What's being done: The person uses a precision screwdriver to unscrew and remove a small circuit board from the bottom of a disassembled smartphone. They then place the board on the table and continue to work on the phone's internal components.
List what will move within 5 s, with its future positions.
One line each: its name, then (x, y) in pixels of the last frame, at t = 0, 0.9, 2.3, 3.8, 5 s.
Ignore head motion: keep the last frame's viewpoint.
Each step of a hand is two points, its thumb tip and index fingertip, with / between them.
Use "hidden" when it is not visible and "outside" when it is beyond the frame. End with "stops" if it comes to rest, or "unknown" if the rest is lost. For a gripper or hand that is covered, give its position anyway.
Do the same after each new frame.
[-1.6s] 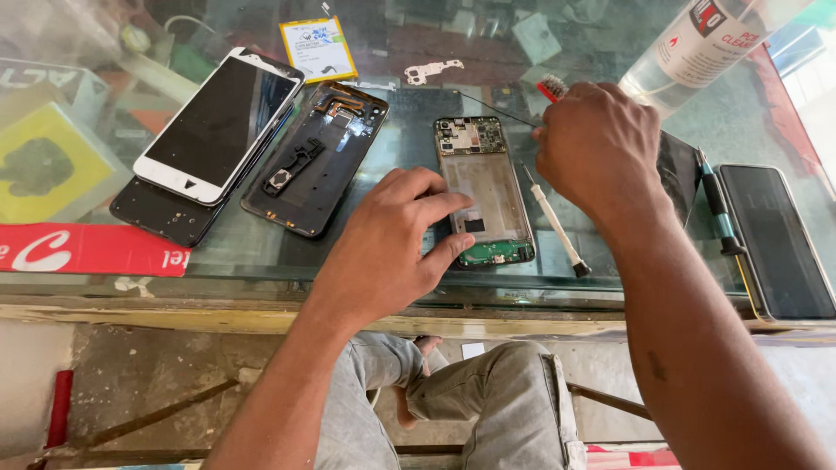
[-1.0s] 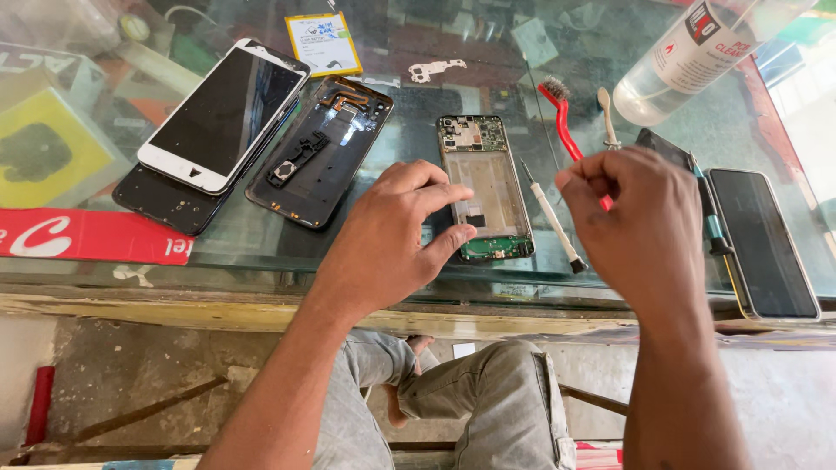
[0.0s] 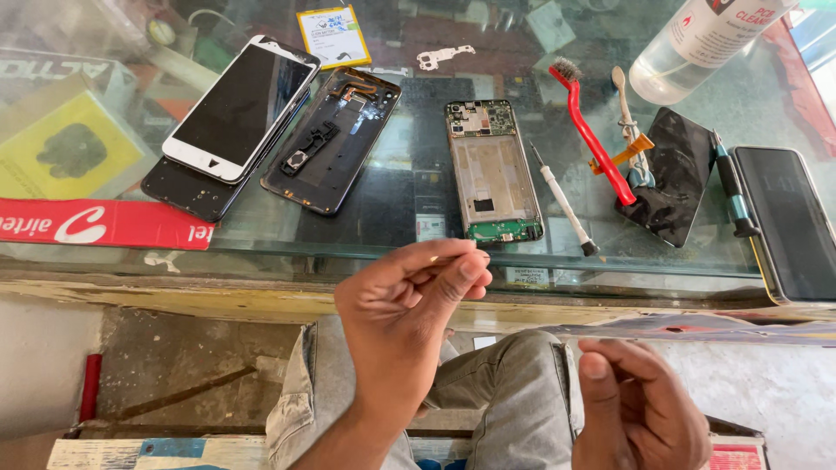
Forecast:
thin black antenna cable: (533, 303) (514, 322) hidden (536, 154) (505, 170)
left hand: (471, 270)/(468, 249) (488, 322)/(497, 320) (550, 342)/(534, 328) (513, 232)/(506, 226) (481, 246)/(472, 237)
right hand: (576, 345)/(581, 334) (542, 332)/(535, 299) (544, 329)/(547, 303) (540, 179)/(539, 174) (553, 209)/(552, 194)

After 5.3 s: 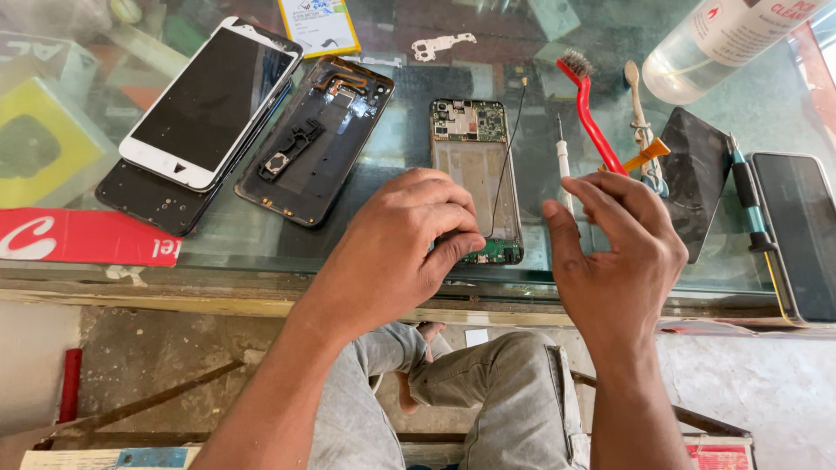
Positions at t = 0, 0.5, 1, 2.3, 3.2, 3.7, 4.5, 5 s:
thin black antenna cable: (506, 159) (523, 164) (512, 184) (555, 165) (555, 161) (551, 162) stops
left hand: (482, 247)/(470, 236) (493, 268)/(481, 251) (496, 277)/(492, 255) (472, 255)/(494, 238) (472, 254)/(495, 234) (473, 253)/(496, 236) (474, 256)/(496, 239) (473, 254)/(501, 233)
right hand: (555, 204)/(572, 184) (545, 253)/(557, 236) (509, 256)/(509, 250) (527, 230)/(544, 233) stops

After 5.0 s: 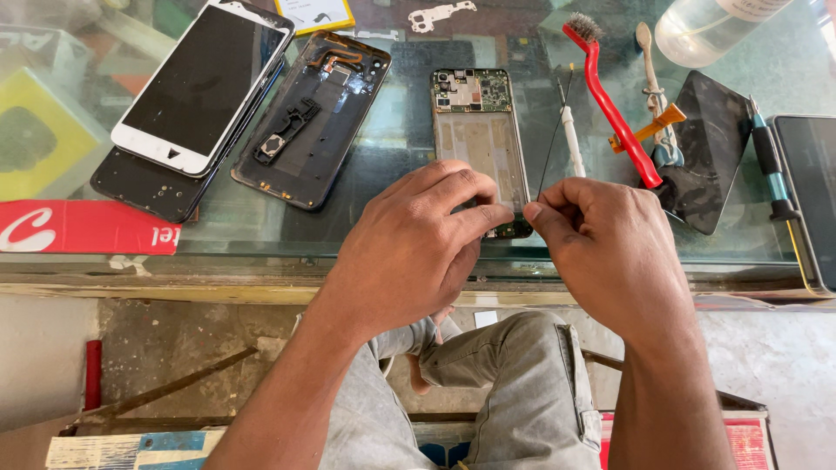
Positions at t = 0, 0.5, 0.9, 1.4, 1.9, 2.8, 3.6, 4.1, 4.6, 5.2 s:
thin black antenna cable: (553, 138) (552, 138) (563, 141) (541, 139) (538, 151) (523, 152) stops
left hand: (477, 238)/(506, 215) (479, 240)/(507, 221) (486, 241)/(502, 217) (479, 239)/(499, 213) (480, 239)/(501, 217) (482, 238)/(499, 217) (486, 164)/(511, 148) (491, 86)/(528, 84) (499, 88)/(523, 89) (499, 88)/(519, 91)
right hand: (530, 209)/(547, 215) (531, 211)/(548, 214) (533, 209)/(547, 207) (534, 207)/(543, 199) (556, 201)/(549, 189) (550, 214)/(538, 188) (540, 218)/(530, 187) (540, 218)/(533, 188) (540, 217)/(533, 187) (560, 201)/(558, 178)

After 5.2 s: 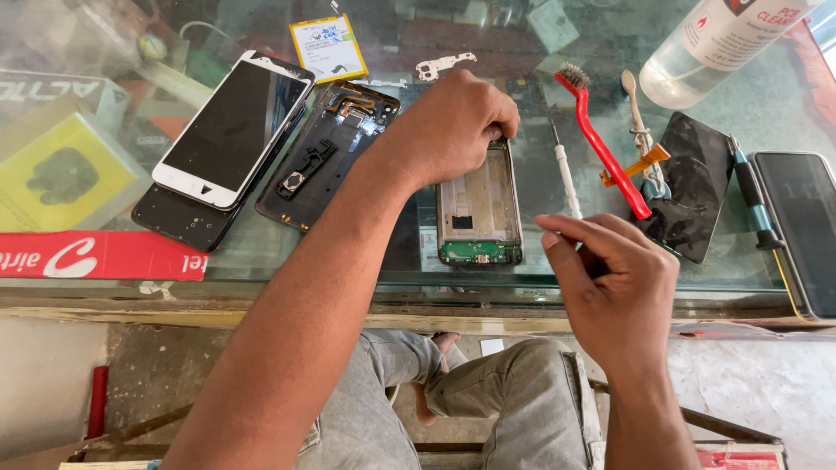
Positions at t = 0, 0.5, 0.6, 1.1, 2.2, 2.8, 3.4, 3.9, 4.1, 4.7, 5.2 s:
thin black antenna cable: (515, 187) (516, 186) (514, 189) (514, 183) (516, 206) (517, 212) stops
white precision screwdriver: (567, 180) (567, 180) (569, 180) (582, 139) (562, 180) (560, 180) (560, 182) (559, 183) (559, 182) (561, 183) (568, 177)
left hand: (496, 129)/(514, 132) (486, 118)/(519, 120) (491, 100)/(519, 100) (482, 94)/(503, 101) (487, 127)/(504, 118) (500, 139)/(504, 128) (502, 153)/(502, 134) stops
right hand: (553, 233)/(550, 213) (567, 203)/(581, 176) (580, 194)/(588, 169) (600, 157)/(599, 147) (577, 198)/(582, 178) (578, 198)/(583, 180) (578, 198)/(585, 180) (578, 200)/(584, 181) (578, 200)/(584, 180) (580, 199)/(586, 181) (582, 192)/(586, 174)

